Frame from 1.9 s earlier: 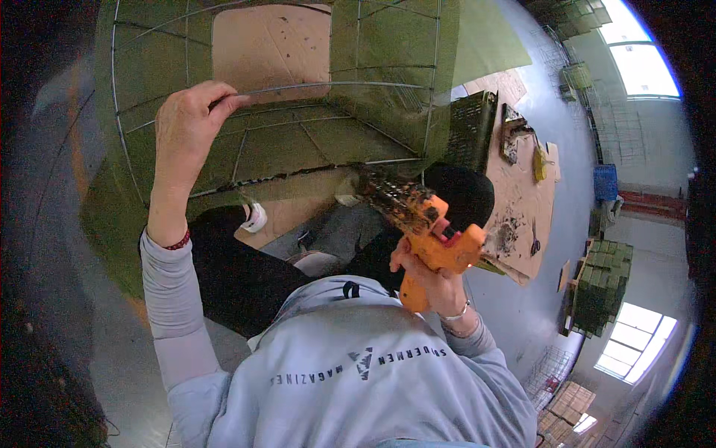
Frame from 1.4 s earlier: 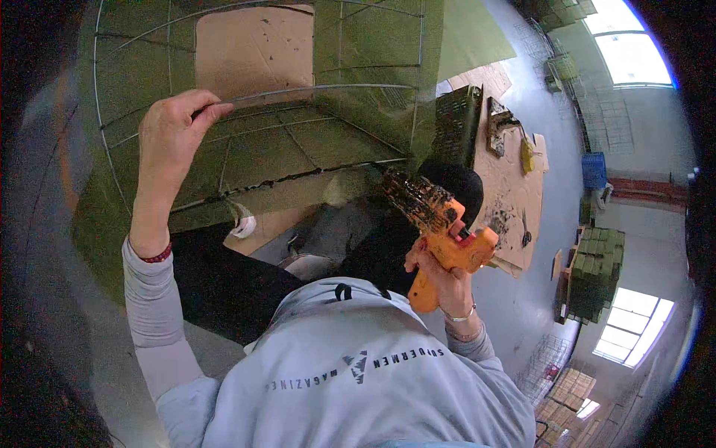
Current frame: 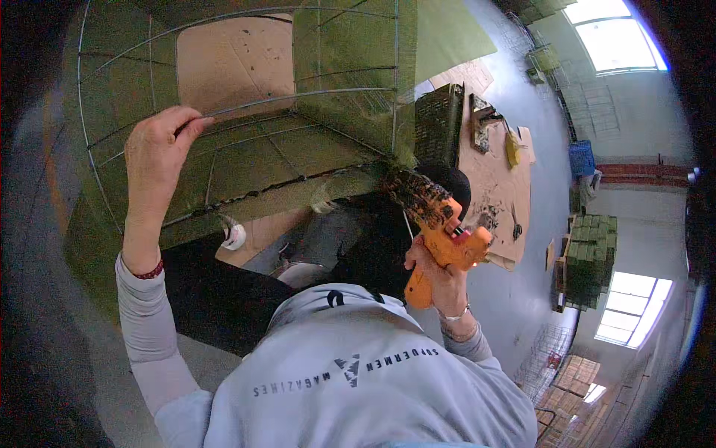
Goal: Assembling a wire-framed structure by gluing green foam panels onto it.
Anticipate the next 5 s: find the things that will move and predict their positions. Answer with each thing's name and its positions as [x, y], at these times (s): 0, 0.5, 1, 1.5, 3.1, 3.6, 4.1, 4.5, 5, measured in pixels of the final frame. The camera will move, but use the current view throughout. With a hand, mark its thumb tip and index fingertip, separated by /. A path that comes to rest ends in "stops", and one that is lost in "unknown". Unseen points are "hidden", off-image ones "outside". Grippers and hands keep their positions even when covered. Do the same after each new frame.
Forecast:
orange hot glue gun: [437, 222] [453, 215] [463, 213] [462, 215] [429, 231] [462, 210] [467, 201] [470, 205] [473, 193]
right hand: [419, 250]/[419, 242] [434, 242]/[435, 228] [444, 240]/[445, 224] [444, 246]/[444, 230] [409, 263]/[410, 249] [445, 239]/[444, 226] [448, 235]/[452, 217] [453, 234]/[455, 219] [454, 227]/[458, 207]

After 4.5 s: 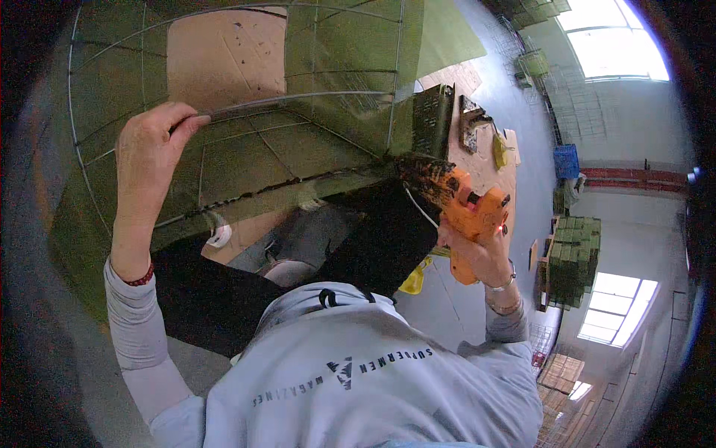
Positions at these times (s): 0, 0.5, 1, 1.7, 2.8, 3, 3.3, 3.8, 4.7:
orange hot glue gun: [460, 203] [463, 191] [466, 183] [462, 175] [469, 146] [466, 152] [462, 171] [475, 152] [476, 144]
wire cage with green panels: [233, 101] [229, 100] [229, 98] [231, 90] [231, 82] stops
right hand: [444, 232]/[445, 217] [444, 224]/[448, 205] [448, 212]/[451, 196] [446, 209]/[448, 191] [449, 177]/[452, 167] [447, 186]/[449, 174] [445, 203]/[447, 177] [454, 183]/[456, 172] [451, 175]/[457, 161]

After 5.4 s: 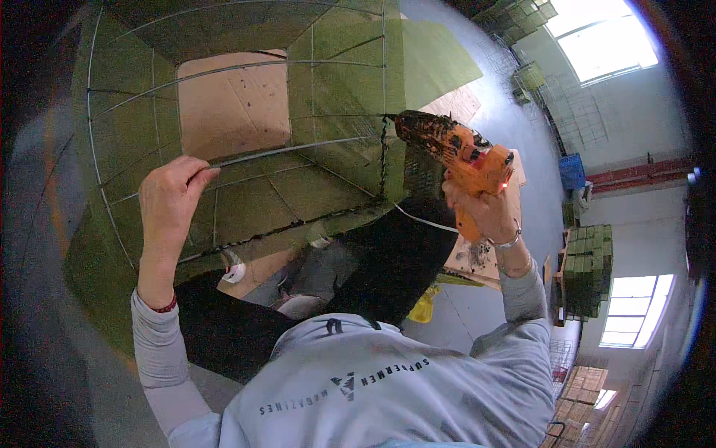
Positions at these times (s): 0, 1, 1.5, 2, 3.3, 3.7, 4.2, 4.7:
orange hot glue gun: [464, 158] [467, 142] [463, 128] [456, 111] [454, 88] [454, 101] [458, 113] [458, 121]
wire cage with green panels: [238, 132] [235, 128] [233, 121] [233, 115] [232, 110] stops
right hand: [445, 190]/[450, 180] [446, 171]/[446, 158] [446, 157]/[445, 144] [442, 137]/[439, 131] [439, 114]/[439, 106] [437, 133]/[439, 119] [442, 140]/[443, 129] [444, 148]/[444, 138]

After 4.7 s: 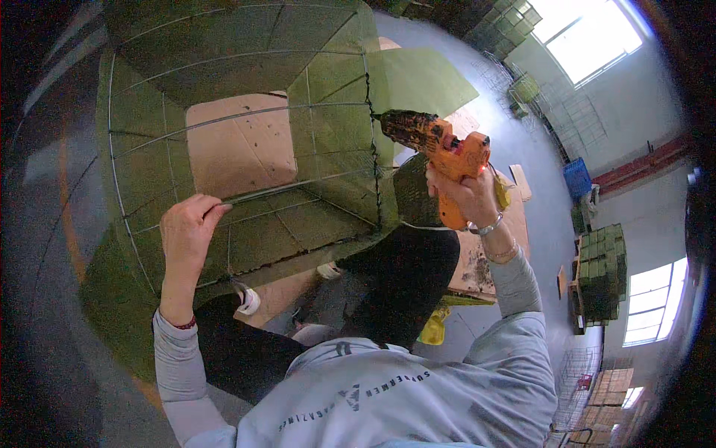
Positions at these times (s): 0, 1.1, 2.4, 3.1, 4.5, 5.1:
orange hot glue gun: [443, 148] [443, 162] [443, 168] [438, 117] [435, 92] [432, 82]
right hand: [432, 175]/[432, 165] [431, 189]/[433, 172] [432, 192]/[432, 182] [424, 139]/[427, 124] [417, 114]/[422, 108] [415, 99]/[419, 97]

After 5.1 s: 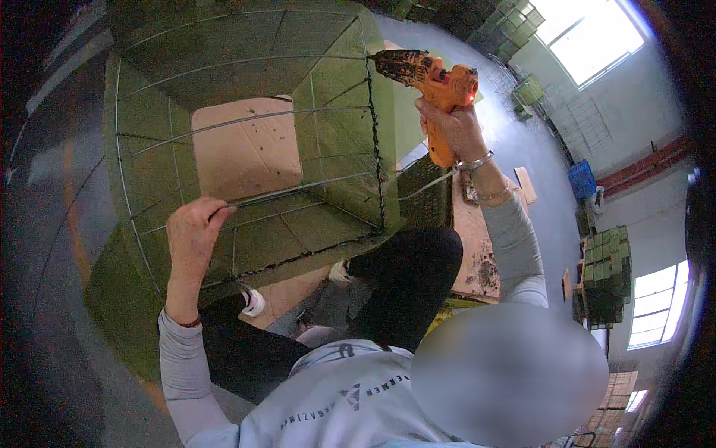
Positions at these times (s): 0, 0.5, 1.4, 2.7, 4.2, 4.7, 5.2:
orange hot glue gun: [434, 86] [437, 99] [447, 117] [511, 211] [476, 196] stops
wire cage with green panels: [248, 153] [247, 154] [250, 154] [285, 102] [230, 108] [236, 100] [236, 100]
left hand: [230, 209]/[222, 208] [229, 209]/[221, 209] [227, 211]/[220, 208] [197, 133]/[193, 137] [196, 92]/[192, 96] [377, 156]/[364, 90] [294, 185]/[296, 149]
right hand: [417, 104]/[421, 102] [422, 118]/[426, 114] [434, 135]/[435, 125] [470, 197]/[467, 201] [483, 299]/[478, 300] [360, 154]/[325, 132] [310, 174]/[313, 142]

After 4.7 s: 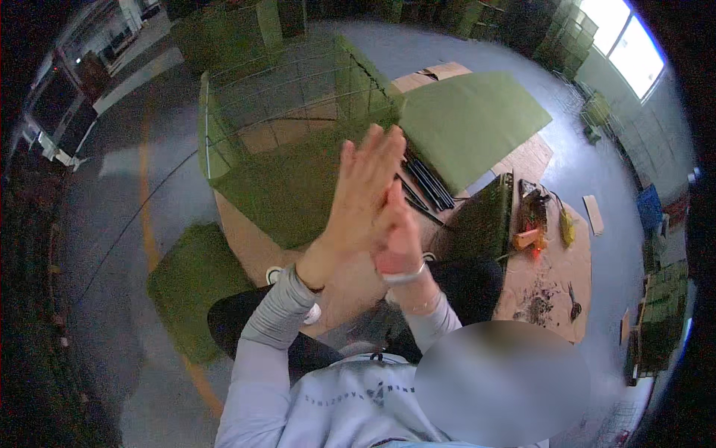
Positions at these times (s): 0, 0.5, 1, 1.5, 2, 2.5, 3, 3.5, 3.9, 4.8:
left hand: [403, 195]/[393, 134] [348, 213]/[349, 182] [307, 173]/[308, 150] [298, 140]/[295, 134] [311, 170]/[318, 150] [320, 143]/[312, 151] [285, 160]/[279, 143] [298, 148]/[289, 158] [332, 152]/[328, 138] [297, 156]/[292, 156]
right hand: [390, 192]/[367, 170] [359, 205]/[363, 176] [350, 156]/[343, 137] [348, 122]/[348, 113] [346, 158]/[332, 138] [331, 142]/[337, 142] [317, 141]/[314, 136] [311, 147]/[311, 147] [353, 144]/[346, 133] [338, 136]/[338, 133]

